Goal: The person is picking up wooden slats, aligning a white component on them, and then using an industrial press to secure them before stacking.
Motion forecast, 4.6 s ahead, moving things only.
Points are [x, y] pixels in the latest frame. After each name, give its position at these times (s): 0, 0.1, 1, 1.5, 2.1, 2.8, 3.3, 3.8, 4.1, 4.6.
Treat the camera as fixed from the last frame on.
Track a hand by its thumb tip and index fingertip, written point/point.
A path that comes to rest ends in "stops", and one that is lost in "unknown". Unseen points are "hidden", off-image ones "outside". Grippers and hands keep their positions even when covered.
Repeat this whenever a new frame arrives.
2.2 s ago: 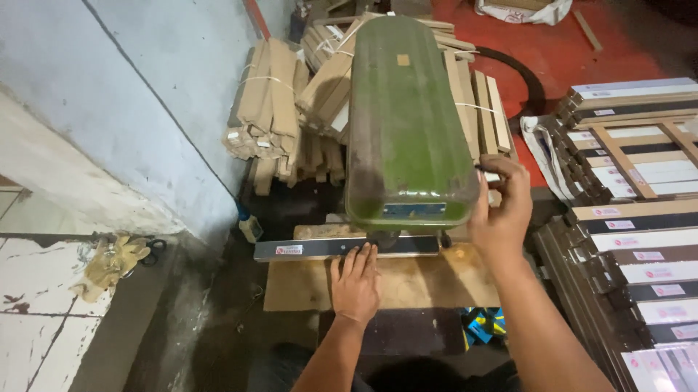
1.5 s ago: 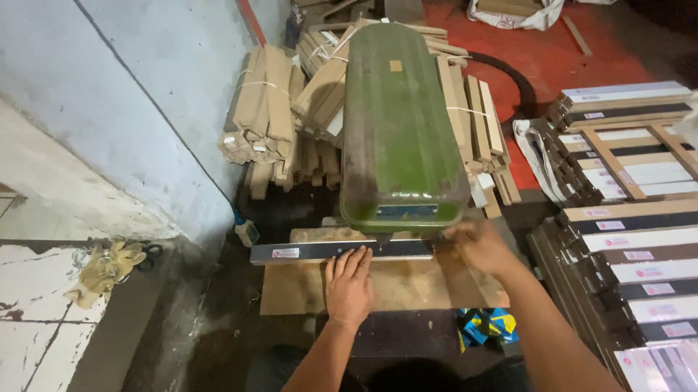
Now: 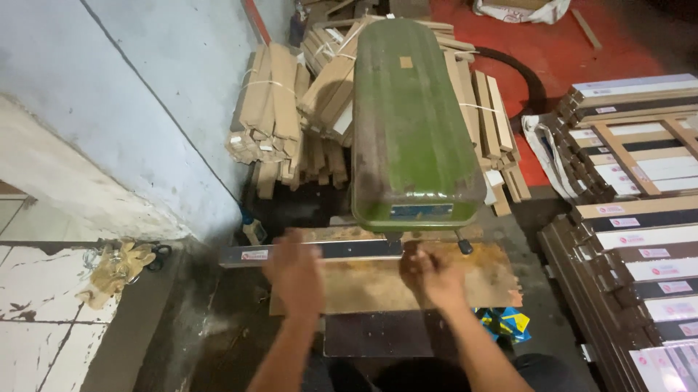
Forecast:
black-faced wooden slat with label: [314, 253] [312, 253] [313, 252] [312, 252] [313, 252] [314, 252] [313, 252] [314, 256] [367, 264] [449, 253]
drill press feed handle with black knobs: [464, 244] [463, 242] [482, 209] [487, 200] [475, 224] [479, 182] [466, 243] stops
left hand: [311, 249]/[299, 234] [361, 263]/[358, 247] [379, 278]/[379, 250] [381, 278]/[379, 250] [380, 278]/[381, 249] [382, 276]/[381, 249] [375, 274]/[380, 250] [238, 260]/[220, 258] [289, 270]/[269, 257] [372, 263]/[366, 246]
right hand: [419, 255]/[416, 257] [454, 246]/[445, 251] [479, 152]/[459, 145] [489, 200]/[484, 177] [480, 245]/[474, 225] [476, 159]/[470, 140] [465, 253]/[456, 267] [396, 254]/[398, 257] [465, 261]/[457, 270] [545, 253]/[543, 253]

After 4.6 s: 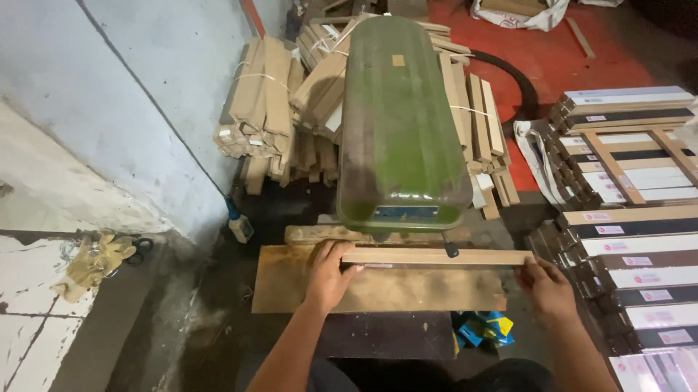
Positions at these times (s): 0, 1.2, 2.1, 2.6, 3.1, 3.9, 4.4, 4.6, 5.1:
black-faced wooden slat with label: [436, 257] [431, 253] [438, 248] [436, 249] [439, 248] [393, 264] [316, 256] stops
drill press feed handle with black knobs: [450, 247] [466, 234] [452, 249] [450, 250] [465, 239] [447, 249] stops
left hand: [358, 264]/[354, 247] [358, 262]/[361, 242] [356, 259]/[356, 243] [354, 256]/[355, 240] [355, 258]/[354, 242] [327, 273]/[325, 254] [281, 262]/[277, 245] [360, 272]/[358, 242] [371, 262]/[363, 243]
right hand: [532, 260]/[529, 260] [428, 229]/[433, 230] [441, 268]/[443, 272] [463, 250]/[452, 268] [447, 236]/[442, 234] [489, 272]/[471, 253] [391, 267]/[399, 248] [390, 267]/[402, 248] [400, 271]/[408, 248]

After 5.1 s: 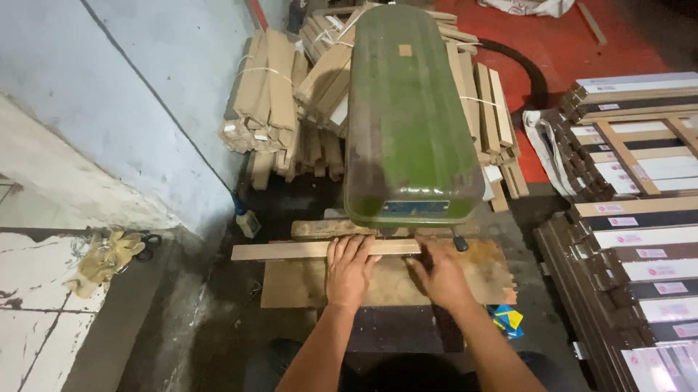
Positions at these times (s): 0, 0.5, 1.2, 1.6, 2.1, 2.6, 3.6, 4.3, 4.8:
black-faced wooden slat with label: [326, 249] [326, 249] [326, 246] [325, 243] [324, 243] [327, 243] outside outside outside
drill press feed handle with black knobs: [459, 242] [454, 240] [457, 243] [452, 241] [471, 230] [458, 240] stops
left hand: [380, 255]/[371, 236] [381, 255]/[372, 234] [378, 254]/[375, 235] [377, 251]/[374, 234] [375, 250]/[373, 234] [341, 254]/[342, 230] outside outside outside
right hand: [409, 263]/[417, 240] [452, 243]/[447, 247] [464, 243]/[454, 253] [456, 243]/[448, 252] [446, 226]/[449, 236] [459, 271]/[448, 267] outside outside outside

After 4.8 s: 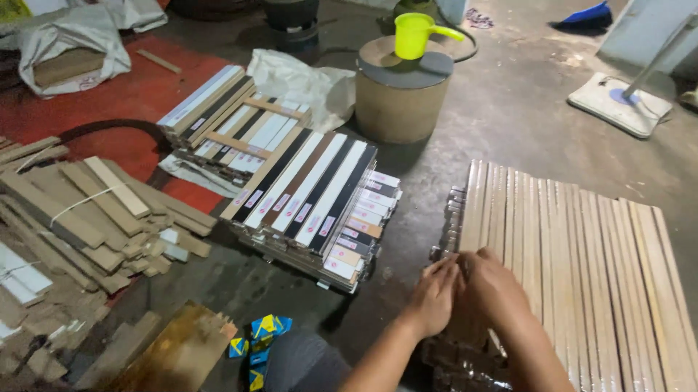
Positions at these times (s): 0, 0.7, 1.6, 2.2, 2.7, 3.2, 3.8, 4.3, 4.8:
black-faced wooden slat with label: [346, 195] [348, 197] [340, 203] [202, 354] outside outside outside outside outside
drill press feed handle with black knobs: outside outside outside outside outside outside outside outside [123, 329]
left hand: [453, 266]/[464, 257] [314, 261]/[305, 258] [290, 257]/[297, 260] outside outside outside outside outside outside
right hand: [454, 272]/[456, 272] [324, 235]/[336, 244] [301, 248]/[312, 254] [235, 294]/[254, 276] [179, 326]/[190, 316] [186, 313]/[194, 309] [178, 320]/[201, 321] [108, 359]/[134, 377] [114, 316]/[93, 340]

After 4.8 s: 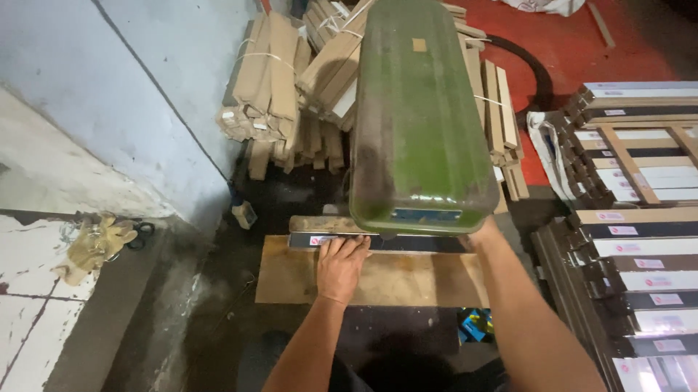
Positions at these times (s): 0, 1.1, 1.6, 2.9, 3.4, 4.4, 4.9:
black-faced wooden slat with label: [382, 243] [383, 244] [384, 243] [385, 243] [388, 242] [429, 244] [429, 242]
drill press feed handle with black knobs: [478, 225] [481, 236] [487, 227] [472, 223] [460, 240] stops
left hand: [369, 254]/[368, 241] [370, 254]/[367, 242] [363, 256]/[369, 243] [366, 255]/[370, 243] [302, 239]/[282, 237] [331, 243]/[336, 243] [332, 243]/[332, 243]
right hand: [472, 207]/[452, 209] [487, 254]/[479, 236] [488, 233]/[485, 223] [466, 227]/[461, 221] [484, 253]/[482, 255] [526, 257]/[524, 256] [528, 256]/[524, 255]

